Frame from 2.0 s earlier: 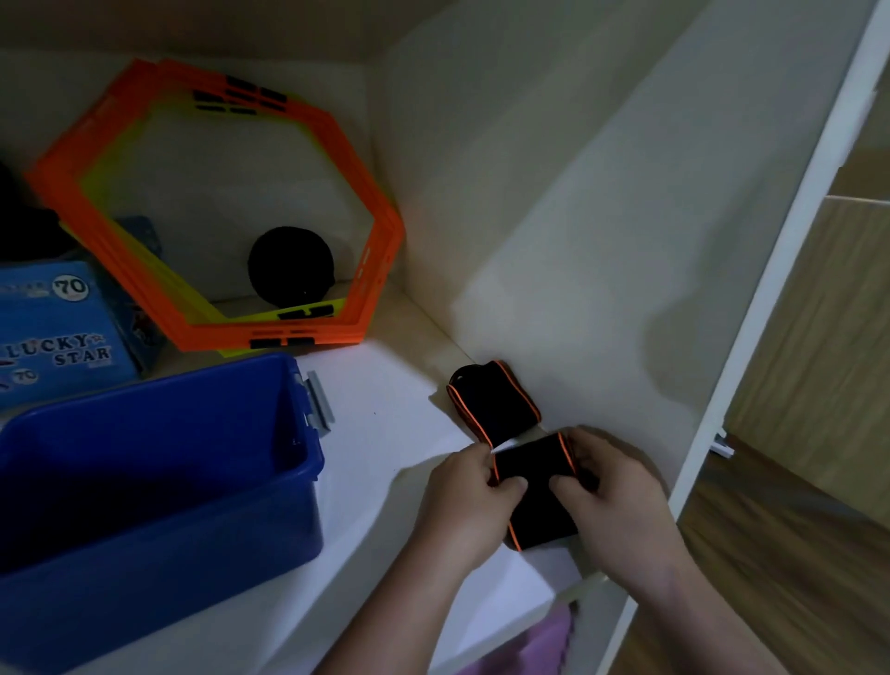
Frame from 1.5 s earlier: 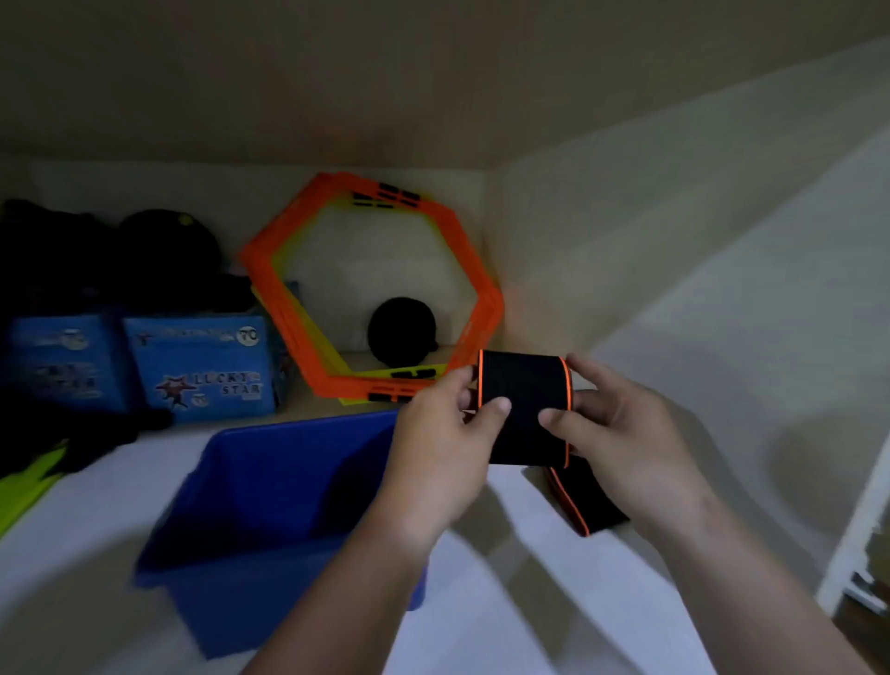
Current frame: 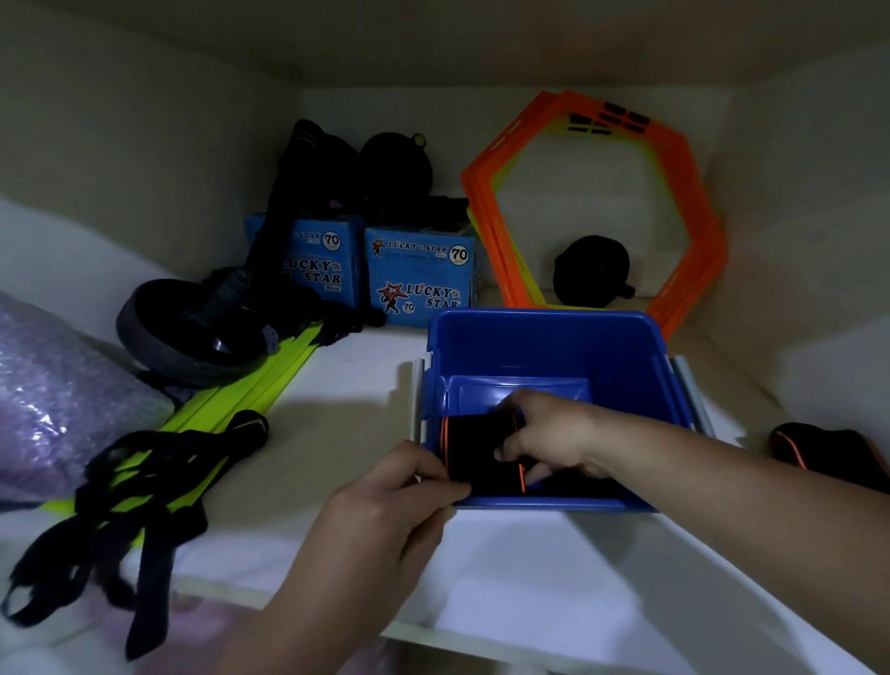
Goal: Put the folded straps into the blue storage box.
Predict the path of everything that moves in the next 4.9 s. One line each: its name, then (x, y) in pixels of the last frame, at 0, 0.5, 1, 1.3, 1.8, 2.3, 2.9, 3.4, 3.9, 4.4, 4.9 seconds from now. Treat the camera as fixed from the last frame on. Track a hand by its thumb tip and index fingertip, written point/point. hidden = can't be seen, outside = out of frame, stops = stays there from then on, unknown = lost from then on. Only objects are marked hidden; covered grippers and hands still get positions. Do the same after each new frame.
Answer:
folded black strap with orange edges: (483, 454) (481, 449) (508, 427) stops
folded black strap with orange edges: (830, 455) (830, 455) (830, 455) (830, 455) (830, 455) (858, 470) (819, 478) (849, 464) (794, 373) (619, 357) (582, 371)
blue plastic storage box: (549, 413) (549, 412) (543, 422) (546, 425) (562, 415) (562, 415) (562, 415) (562, 415) (562, 415) (562, 415) (557, 432)
left hand: (449, 512)/(471, 496) (443, 504)/(465, 489) (434, 453)/(454, 439) (437, 432)/(454, 419) (563, 407)/(551, 384) outside (859, 469)/(835, 431) (861, 453)/outside (832, 337)/(825, 279) (548, 356)/(561, 344) (507, 422)/(508, 440)
right hand: (503, 458)/(493, 422) (489, 471)/(497, 395) (684, 513)/(661, 470) (697, 490)/(662, 454) (728, 451)/(723, 390) (887, 487)/outside (850, 510)/(863, 455) (867, 487)/outside (886, 360)/(869, 326) (675, 336)/(668, 299) (619, 353)/(607, 317)

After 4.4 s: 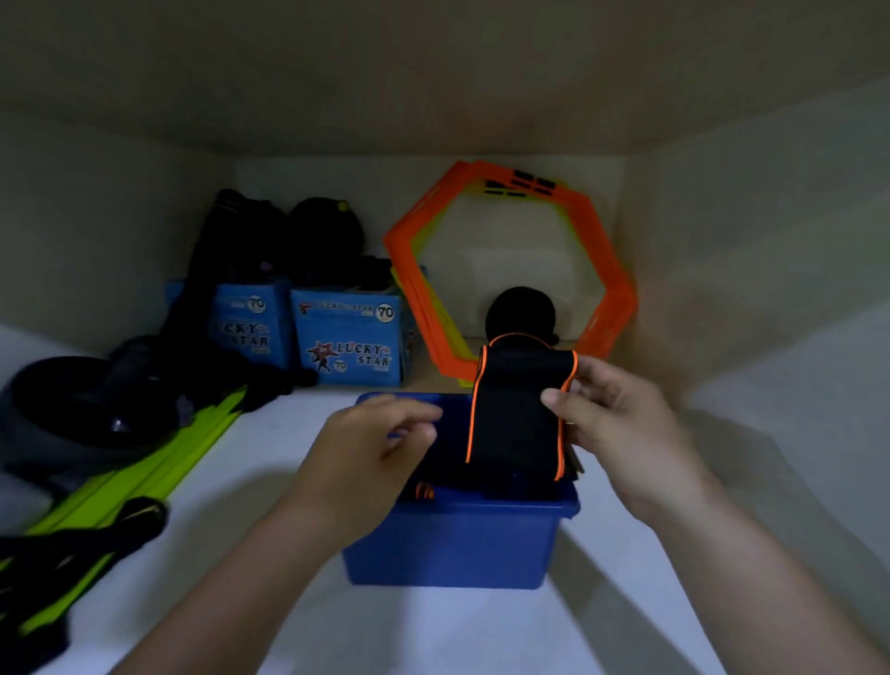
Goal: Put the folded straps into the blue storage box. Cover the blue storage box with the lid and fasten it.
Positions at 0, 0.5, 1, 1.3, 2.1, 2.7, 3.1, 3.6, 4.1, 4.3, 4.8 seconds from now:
folded black strap with orange edges: (521, 413) (487, 429) (493, 499) (484, 521) (484, 503) stops
blue plastic storage box: (456, 501) (445, 504) (438, 484) (441, 494) (446, 493) (454, 500) (451, 501) (466, 535) (467, 602) stops
left hand: (428, 427)/(443, 412) (384, 501)/(395, 517) (389, 583)/(391, 574) (395, 612)/(399, 601) (384, 544)/(396, 530) (377, 511)/(394, 502) (341, 521)/(371, 499) (343, 569)/(379, 537) (414, 523)/(437, 468) (440, 250)/(463, 167) outside
right hand: (550, 398)/(540, 363) (504, 416)/(490, 381) (503, 466)/(497, 413) (498, 497)/(498, 477) (559, 565)/(564, 550) (587, 541)/(564, 509) (587, 541)/(567, 510) (620, 584)/(596, 549) (623, 519)/(604, 468) (805, 167)/(776, 123) outside

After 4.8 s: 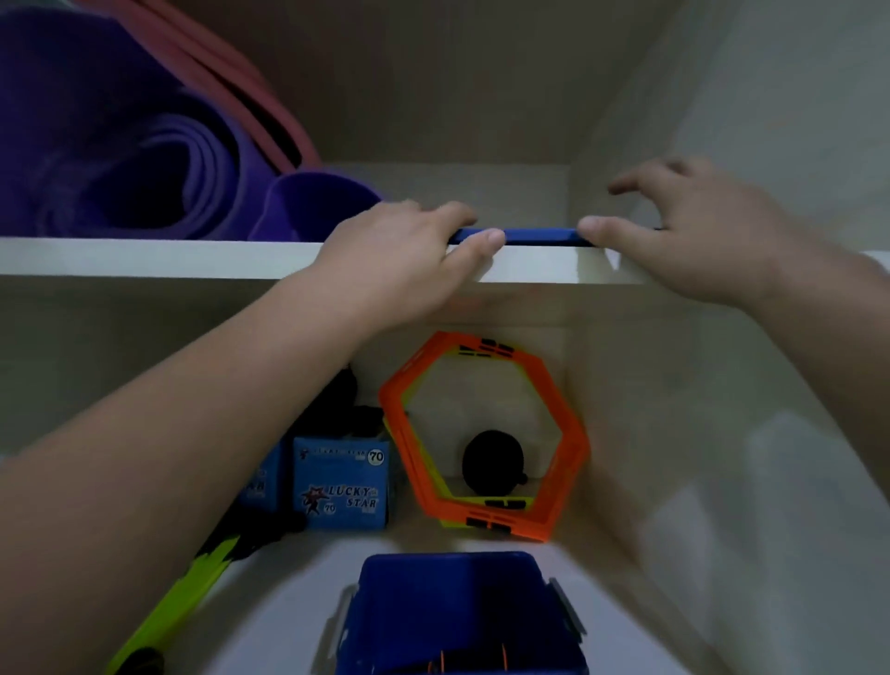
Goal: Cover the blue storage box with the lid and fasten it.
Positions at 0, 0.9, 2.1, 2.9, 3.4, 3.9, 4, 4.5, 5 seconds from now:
blue box lid with handle: (526, 235) (568, 214) (462, 537) (456, 608) (456, 615) (447, 619) (446, 615) (444, 615) (451, 617)
left hand: (495, 228)/(468, 227) (447, 276)/(425, 234) outside/(335, 589) outside/(347, 634) outside/(347, 644) (316, 631)/(350, 647) (325, 638)/(348, 638) (360, 593)/(371, 602) (373, 588)/(354, 586)
right hand: (585, 215)/(607, 189) (649, 287)/(655, 245) (554, 671)/(554, 646) outside/(533, 656) outside/(540, 657) (430, 635)/(427, 579) (431, 637)/(427, 581) (429, 639)/(424, 581) (455, 595)/(449, 557)

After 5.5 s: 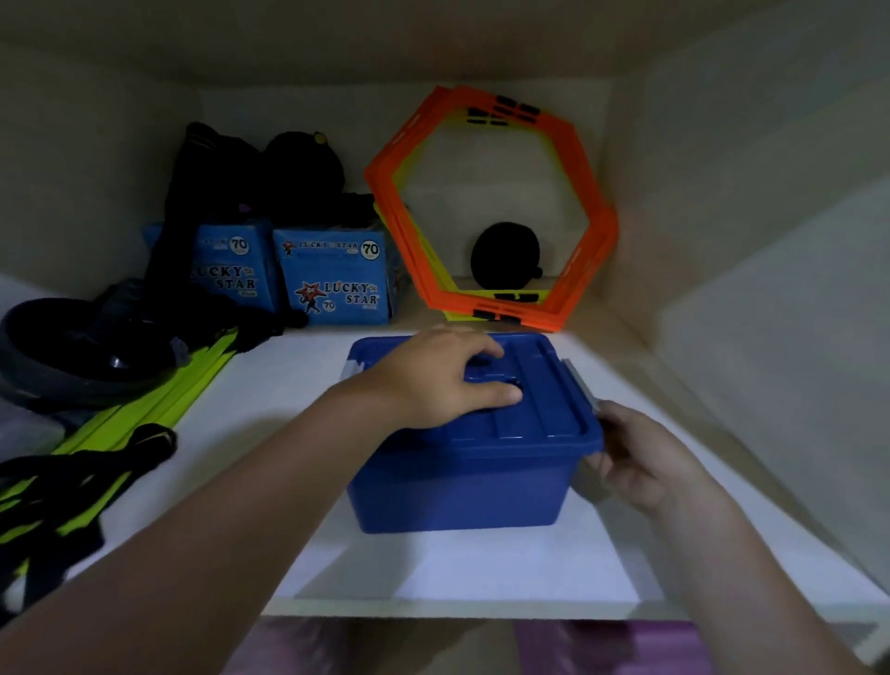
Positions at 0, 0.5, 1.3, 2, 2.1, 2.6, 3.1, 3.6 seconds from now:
blue plastic storage box: (464, 473) (464, 473) (464, 473) (461, 477) (458, 473) (392, 432) (320, 379) (303, 358)
blue box lid with handle: (470, 391) (470, 394) (473, 395) (454, 394) (449, 392) (376, 360) (307, 320) (294, 304)
left hand: (519, 389)/(504, 350) (553, 411)/(536, 366) (489, 375)/(473, 338) (391, 460)/(352, 382) (387, 456)/(348, 382) (318, 401)/(290, 360) (258, 350)/(243, 318) (244, 329)/(233, 307)
right hand: (577, 411)/(558, 411) (566, 371)/(542, 378) (591, 379)/(576, 384) (539, 454)/(564, 364) (534, 450)/(559, 363) (440, 403)/(464, 337) (340, 344)/(375, 310) (315, 326)/(341, 301)

